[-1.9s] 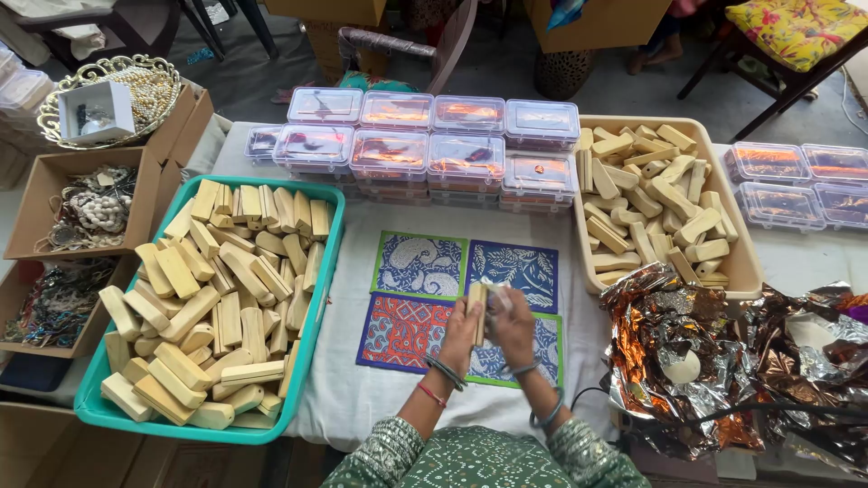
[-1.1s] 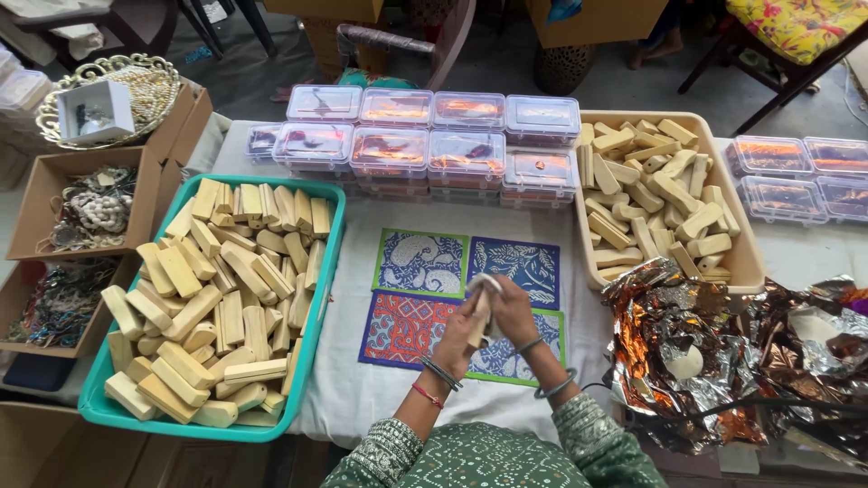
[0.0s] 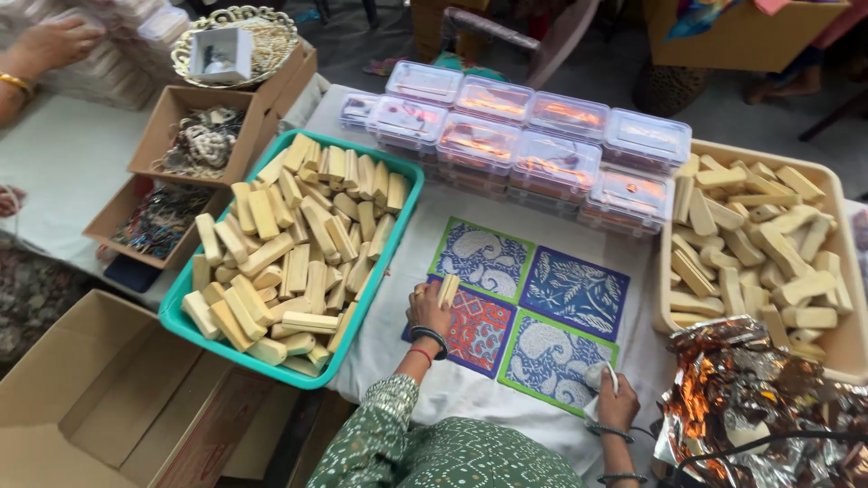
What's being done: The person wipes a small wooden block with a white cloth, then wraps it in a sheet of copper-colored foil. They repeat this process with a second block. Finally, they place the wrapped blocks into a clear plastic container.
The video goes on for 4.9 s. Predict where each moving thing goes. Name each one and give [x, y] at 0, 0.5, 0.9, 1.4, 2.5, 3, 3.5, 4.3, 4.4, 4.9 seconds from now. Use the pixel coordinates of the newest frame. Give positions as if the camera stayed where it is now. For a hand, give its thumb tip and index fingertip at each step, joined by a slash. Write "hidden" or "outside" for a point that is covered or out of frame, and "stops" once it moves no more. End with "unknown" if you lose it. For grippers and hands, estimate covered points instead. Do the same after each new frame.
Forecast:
small wooden block: [315, 286] [315, 286] [314, 274] [442, 281] [530, 324] [518, 296] [534, 346] [521, 310] [534, 315] [521, 294]
white cloth: [601, 377] [601, 376] [597, 377] [580, 354] [552, 292] [538, 309] [553, 298] [521, 341] [533, 324] [521, 287]
left hand: [443, 304]/[434, 287] [323, 296]/[308, 273] [322, 289]/[307, 283] [414, 271]/[438, 270] [512, 295]/[537, 308] [517, 294]/[520, 287] [530, 303]/[544, 325] [496, 299]/[519, 304] [500, 298]/[527, 304] [501, 287]/[515, 281]
right hand: [604, 369]/[605, 373] [604, 368]/[607, 375] [600, 370]/[602, 376] [576, 355]/[580, 335] [541, 303]/[545, 280] [539, 318]/[542, 296] [533, 292]/[533, 295] [510, 363]/[509, 332] [516, 350]/[517, 321] [526, 291]/[520, 284]

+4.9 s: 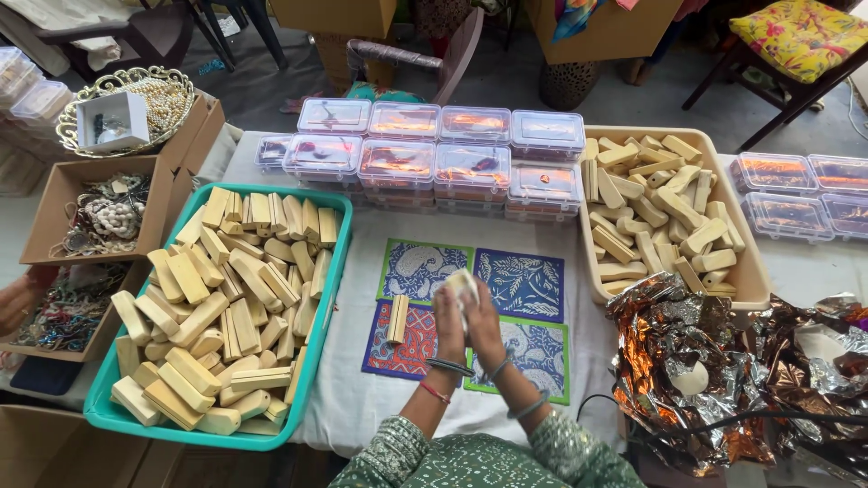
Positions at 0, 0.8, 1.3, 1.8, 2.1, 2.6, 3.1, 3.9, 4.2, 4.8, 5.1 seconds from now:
small wooden block: [458, 296] [501, 316] [490, 303] [494, 306] [480, 282] [479, 279] [500, 310] [489, 318] [485, 334] [425, 317] [415, 318]
white cloth: [462, 289] [515, 283] [496, 293] [520, 273] [481, 304] [476, 326] [517, 275] [528, 305] [513, 306] [515, 337] [520, 356]
left hand: [443, 293]/[457, 284] [499, 325]/[499, 333] [479, 316]/[494, 334] [486, 318]/[499, 329] [456, 296]/[483, 299] [472, 318]/[481, 303] [490, 326]/[505, 313] [478, 317]/[476, 305] [491, 338]/[490, 326] [427, 332]/[426, 328] [420, 333]/[413, 331]
right hand: [467, 291]/[462, 286] [524, 276]/[516, 272] [500, 285]/[487, 276] [518, 261]/[509, 268] [480, 301]/[489, 283] [479, 331]/[476, 303] [516, 263]/[502, 269] [527, 300]/[522, 292] [524, 302]/[511, 300] [509, 336]/[512, 330] [515, 354]/[519, 350]

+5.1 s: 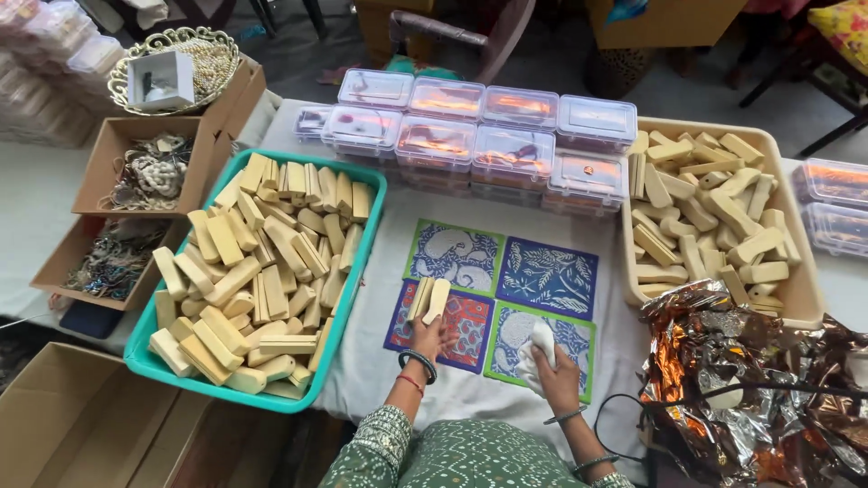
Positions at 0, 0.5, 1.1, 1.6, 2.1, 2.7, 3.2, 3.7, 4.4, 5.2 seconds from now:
white cloth: [538, 350] [538, 365] [563, 378] [597, 372] stops
copper and silver foil sheet: hidden hidden hidden hidden hidden [725, 389] [747, 404] [558, 452] [499, 336] [491, 316]
left hand: [439, 316]/[432, 313] [435, 320]/[435, 285] [340, 232]/[322, 213] [440, 330]/[444, 329] [439, 344]/[451, 346] [437, 346]/[446, 344] [438, 348]/[448, 347] [439, 340]/[449, 341] [482, 343]/[479, 322] [487, 316]/[495, 315]
right hand: [534, 348]/[538, 344] [534, 363]/[538, 357] [563, 379]/[572, 371] [588, 387]/[612, 367] [694, 476]/[690, 471] [735, 382]/[741, 382] [831, 461]/[815, 460] [589, 471]/[601, 477] [547, 339]/[541, 334] [490, 372]/[494, 342]

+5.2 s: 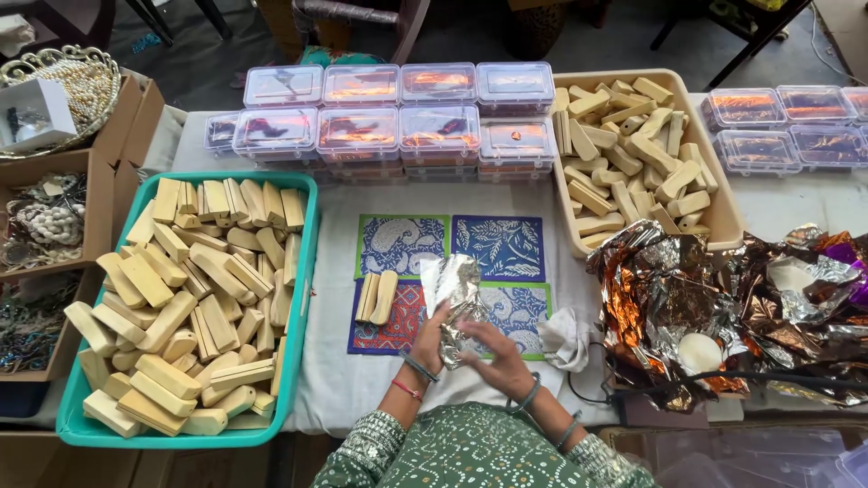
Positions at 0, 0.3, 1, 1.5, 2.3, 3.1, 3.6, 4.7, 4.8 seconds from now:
small wooden block: [384, 297] [384, 297] [384, 297] [384, 297] [384, 297] [384, 297] [384, 297] [396, 298] [414, 279]
left hand: [449, 302]/[458, 298] [441, 296]/[455, 289] [428, 303]/[407, 290] [472, 346]/[470, 298] [431, 366]/[419, 325] [472, 360]/[466, 317] [469, 342]/[459, 301] [468, 351]/[458, 310] [463, 342]/[460, 304]
right hand: [461, 357]/[459, 327] [495, 316]/[487, 305] [487, 329]/[488, 332] [490, 341]/[493, 337] [442, 313]/[442, 283] [450, 302]/[445, 279] [462, 304]/[460, 279] [415, 303]/[390, 285] [423, 285]/[415, 273]

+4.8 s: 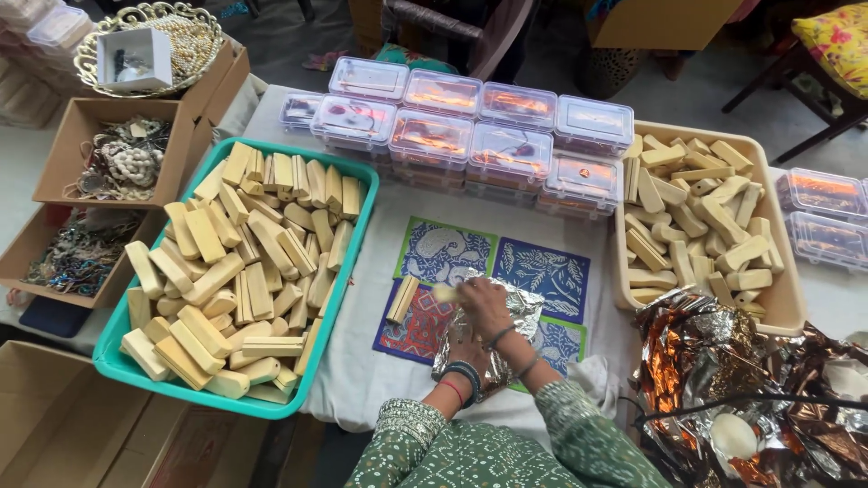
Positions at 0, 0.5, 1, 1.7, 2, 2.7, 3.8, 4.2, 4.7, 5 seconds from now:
small wooden block: [452, 294] [486, 303] [487, 304] [485, 294] [483, 297] [484, 292] [488, 294] [483, 303] hidden hidden
left hand: [488, 368]/[492, 329] [490, 380]/[487, 328] [509, 383]/[506, 344] [504, 379]/[505, 339] [498, 375]/[504, 338] [498, 375]/[502, 339] [496, 376]/[504, 337] [493, 375]/[500, 339] [477, 325]/[488, 303] [474, 328]/[485, 303]
right hand: [462, 303]/[457, 289] [493, 314]/[490, 295] [504, 295]/[506, 279] [501, 282]/[501, 277] [504, 299]/[500, 291] [489, 305]/[487, 286] [504, 283]/[501, 279] [507, 309]/[504, 304] [509, 321]/[502, 307] [536, 308]/[536, 303]

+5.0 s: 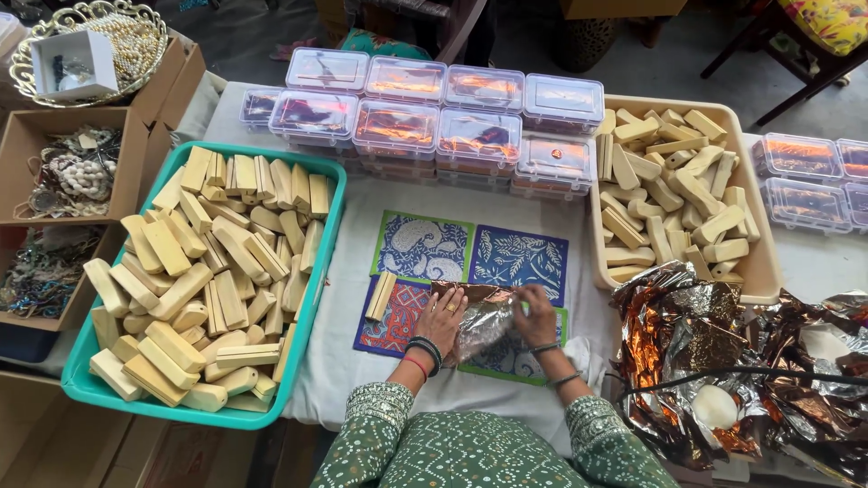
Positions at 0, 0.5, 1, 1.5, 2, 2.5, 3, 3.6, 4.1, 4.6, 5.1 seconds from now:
copper and silver foil sheet: [477, 319] [474, 314] [470, 313] [465, 313] [464, 311] [464, 317] [461, 320] [459, 322] [455, 324] [462, 299] [460, 300]
left hand: [455, 321]/[465, 295] [455, 322]/[465, 294] [453, 324]/[463, 296] [445, 331]/[463, 302] [451, 331]/[459, 303] [448, 327]/[449, 309] [470, 335]/[466, 311] [460, 326]/[453, 307] [493, 381]/[485, 342] [486, 359]/[491, 337] [487, 366]/[490, 334]
right hand: [514, 296]/[515, 291] [502, 298]/[503, 287] [483, 283]/[483, 275] [480, 304]/[477, 286] [479, 304]/[476, 288] [475, 310]/[476, 292] [477, 312]/[478, 296] [476, 315]/[473, 296] [476, 321]/[474, 309] [477, 291]/[474, 269] [477, 295]/[477, 274]

